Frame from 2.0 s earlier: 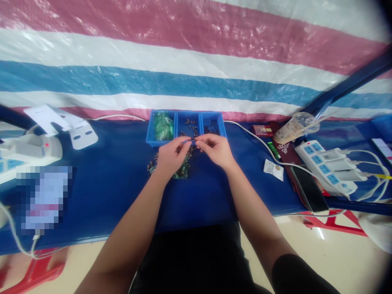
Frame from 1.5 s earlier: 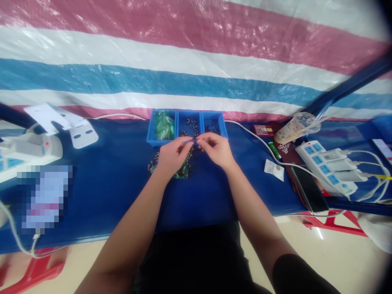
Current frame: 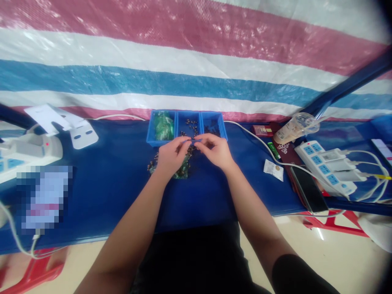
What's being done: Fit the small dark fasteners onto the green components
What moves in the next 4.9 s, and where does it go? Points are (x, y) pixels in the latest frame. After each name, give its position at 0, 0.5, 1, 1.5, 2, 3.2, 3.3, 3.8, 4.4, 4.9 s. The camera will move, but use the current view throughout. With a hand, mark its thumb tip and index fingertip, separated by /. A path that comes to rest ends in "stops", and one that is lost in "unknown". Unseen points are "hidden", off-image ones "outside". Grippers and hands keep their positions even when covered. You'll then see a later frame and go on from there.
right hand: (196, 144)/(195, 141) (197, 143)/(195, 141) (196, 145)/(194, 141) (196, 145)/(193, 142) (196, 144)/(193, 140) (210, 131)/(209, 129) (214, 128)/(214, 128) (210, 137)/(207, 137) (199, 162)/(196, 160) (200, 163)/(200, 162)

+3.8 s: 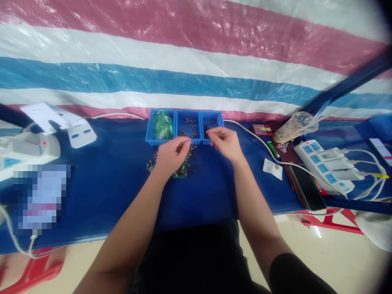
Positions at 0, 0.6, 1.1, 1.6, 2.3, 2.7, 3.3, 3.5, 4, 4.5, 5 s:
right hand: (209, 136)/(206, 136) (198, 161)/(195, 159) (199, 163)/(199, 162) (202, 162)/(202, 163) (197, 145)/(199, 146) (198, 135)/(200, 139) (190, 147)/(191, 143) (191, 146)/(191, 142) (194, 143)/(194, 140) stops

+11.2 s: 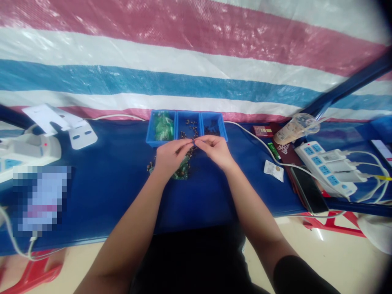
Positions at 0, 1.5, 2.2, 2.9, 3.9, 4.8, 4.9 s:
right hand: (195, 142)/(195, 142) (192, 149)/(193, 140) (195, 151)/(193, 138) (196, 144)/(196, 140) stops

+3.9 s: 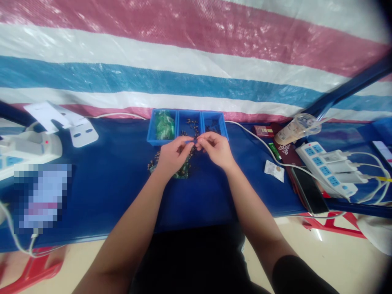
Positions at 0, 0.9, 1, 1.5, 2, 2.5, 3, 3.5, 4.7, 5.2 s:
right hand: (199, 139)/(198, 140) (198, 141)/(198, 139) (198, 141)/(198, 139) (199, 140)/(198, 142) (199, 140)/(197, 140) (199, 139)/(198, 141) (198, 140)/(197, 140) (198, 141)/(197, 139) (195, 147)/(198, 138) (195, 146)/(195, 141)

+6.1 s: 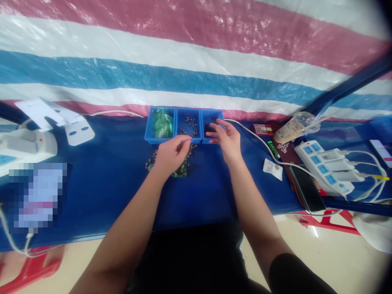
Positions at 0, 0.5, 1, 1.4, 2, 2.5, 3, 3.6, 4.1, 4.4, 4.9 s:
small dark fastener: hidden hidden (196, 153) (193, 141) stops
right hand: (215, 125)/(216, 122) (199, 156)/(192, 151) (198, 155)/(195, 156) (196, 143)/(196, 142) stops

